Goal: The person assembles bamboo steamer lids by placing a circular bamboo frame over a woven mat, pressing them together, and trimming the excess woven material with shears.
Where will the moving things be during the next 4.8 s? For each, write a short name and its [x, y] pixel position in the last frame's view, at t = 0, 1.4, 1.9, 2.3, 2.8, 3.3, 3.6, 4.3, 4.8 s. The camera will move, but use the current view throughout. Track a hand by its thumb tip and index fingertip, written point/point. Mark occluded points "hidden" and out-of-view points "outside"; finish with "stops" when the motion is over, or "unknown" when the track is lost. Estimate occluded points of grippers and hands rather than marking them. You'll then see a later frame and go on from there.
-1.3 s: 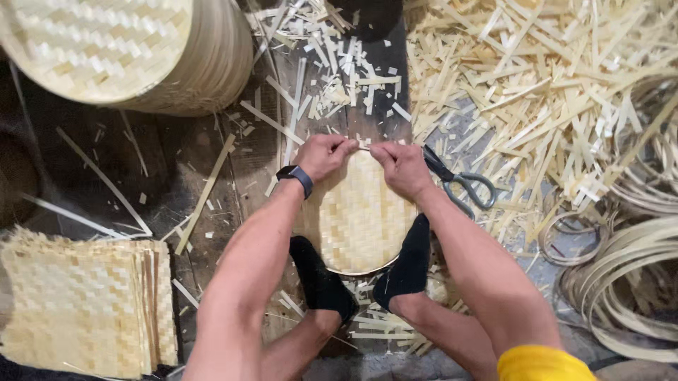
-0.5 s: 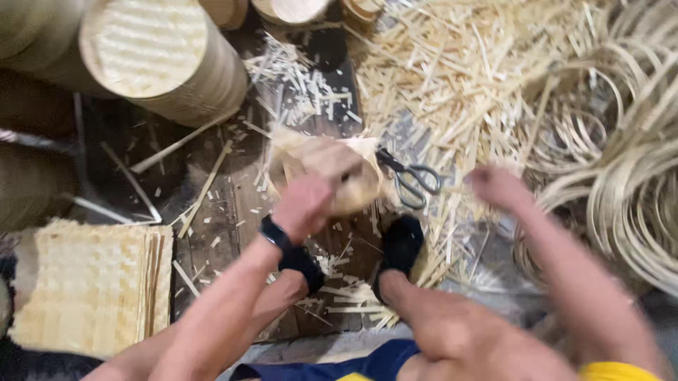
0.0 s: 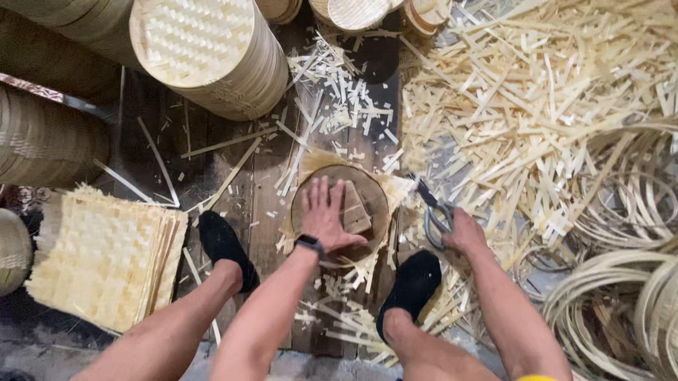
round woven bamboo lid with rim: [341, 215] [357, 210] [359, 215] [358, 216] [359, 218] [355, 220] stops
round wooden mold with block handle: [341, 214] [358, 210] [359, 215] [358, 217] [358, 218] [355, 221] stops
large metal shears: [433, 207] [421, 201] [424, 198] [427, 193] [422, 194] [422, 196] [412, 195] [418, 194] [401, 192]
left hand: [362, 240]/[337, 178] [371, 234]/[354, 176] [364, 247]/[366, 183] [365, 250]/[366, 185] [382, 242]/[367, 185] [364, 256]/[377, 198] [357, 255]/[379, 201] [373, 249]/[372, 197] [356, 261]/[379, 217]
right hand: [446, 237]/[456, 216] [423, 218]/[441, 214] [430, 212]/[445, 211] [433, 206]/[447, 207] [434, 204]/[445, 205] [430, 207]/[442, 201] [422, 207]/[436, 205] [422, 206]/[440, 205] [414, 206]/[430, 197]

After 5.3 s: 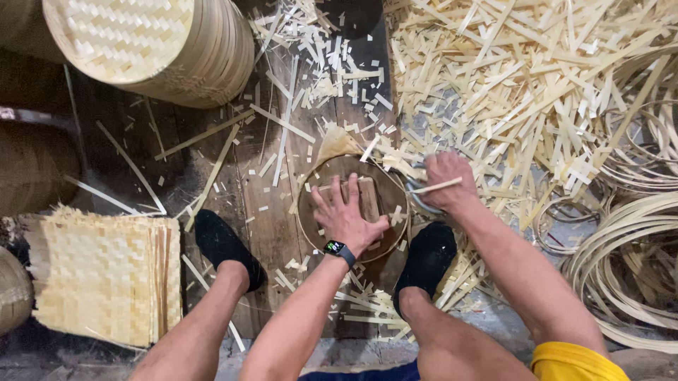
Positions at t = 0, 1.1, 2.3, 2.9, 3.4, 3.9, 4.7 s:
round woven bamboo lid with rim: [353, 208] [349, 209] [352, 214] [355, 222] [356, 222] [355, 225] [355, 196]
round wooden mold with block handle: [353, 207] [351, 209] [352, 217] [354, 228] [354, 228] [354, 228] [353, 197]
large metal shears: [415, 178] [410, 176] [433, 172] [473, 160] stops
left hand: [385, 221]/[351, 175] [375, 237]/[347, 172] [357, 256]/[379, 190] [366, 170]/[360, 168] [369, 169]/[363, 168] [308, 208]/[307, 208] [322, 232]/[327, 231]
right hand: [419, 183]/[438, 174] [425, 185]/[443, 173] [430, 176]/[450, 182] [429, 200]/[440, 181] [404, 202]/[409, 201] [454, 149]/[446, 158] [401, 217]/[400, 223]

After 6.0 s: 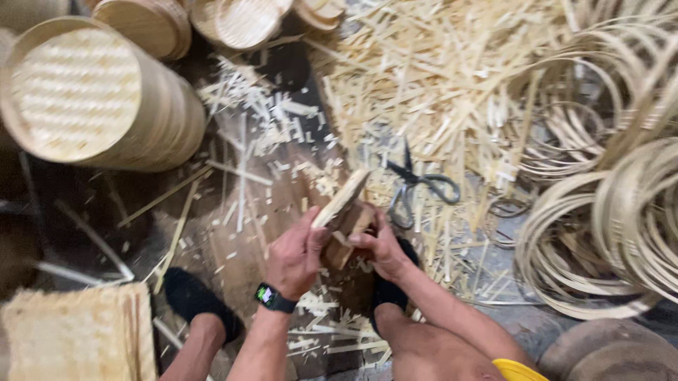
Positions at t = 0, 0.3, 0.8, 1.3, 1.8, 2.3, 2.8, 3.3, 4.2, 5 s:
round woven bamboo lid with rim: [341, 201] [297, 223] [266, 228] [314, 222] [313, 224] [297, 209] [107, 90] [68, 88] [89, 89] [89, 89]
round wooden mold with block handle: [350, 233] [334, 253] [326, 207] hidden hidden hidden [290, 216] stops
square woven bamboo mat: [66, 341] [66, 341] [66, 341] [66, 341] [66, 341] [66, 341] [66, 341] [66, 341] [66, 341] [39, 372]
left hand: [319, 229]/[314, 208] [251, 220]/[261, 217] [172, 228]/[185, 226] [239, 227]/[244, 220] [248, 217]/[244, 212] [341, 246]/[333, 223] [134, 153]/[145, 146] [91, 154]/[102, 137] [147, 304]/[78, 301] [142, 334]/[82, 345]
right hand: [353, 239]/[359, 202] [359, 267]/[355, 221] [366, 221]/[349, 226] [360, 219]/[357, 214] [357, 226]/[357, 217] [355, 252]/[356, 252] [359, 252]/[360, 252] [358, 250]/[359, 250] [360, 246]/[364, 247] [365, 247]/[367, 245]

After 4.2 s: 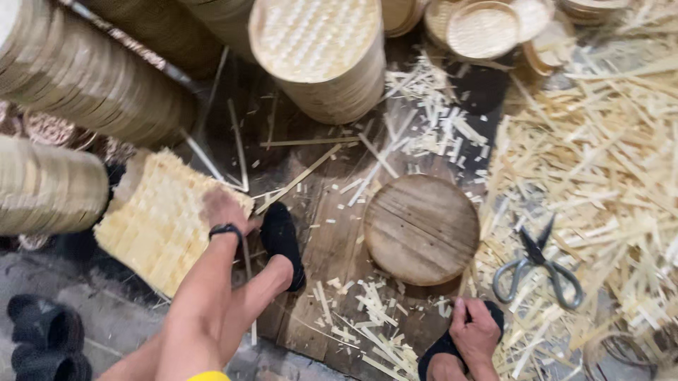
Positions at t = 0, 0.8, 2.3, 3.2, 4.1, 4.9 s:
square woven bamboo mat: [167, 220] [172, 218] [414, 230] [415, 234] [446, 241] [446, 241]
thin bamboo hoop strip: hidden hidden hidden hidden outside [486, 302]
left hand: [258, 221]/[221, 186] [239, 240]/[199, 218] [396, 286]/[419, 272] [369, 226]/[361, 216] [455, 206]/[454, 184] [408, 207]/[418, 228]
right hand: [459, 300]/[461, 304] [464, 304]/[466, 304] [483, 258]/[476, 255] [666, 307]/outside unknown

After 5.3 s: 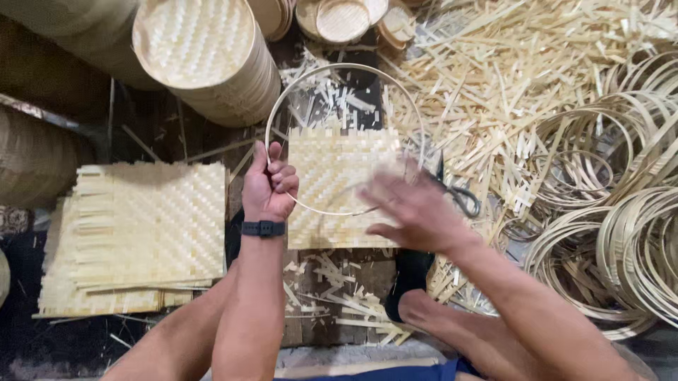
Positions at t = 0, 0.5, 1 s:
thin bamboo hoop strip: [345, 140] [384, 280] hidden
left hand: [255, 144]/[274, 150] [354, 155]/[350, 209] [289, 145]/[313, 164]
right hand: [367, 212]/[364, 187] [352, 201]/[361, 201] [432, 142]/[422, 139]

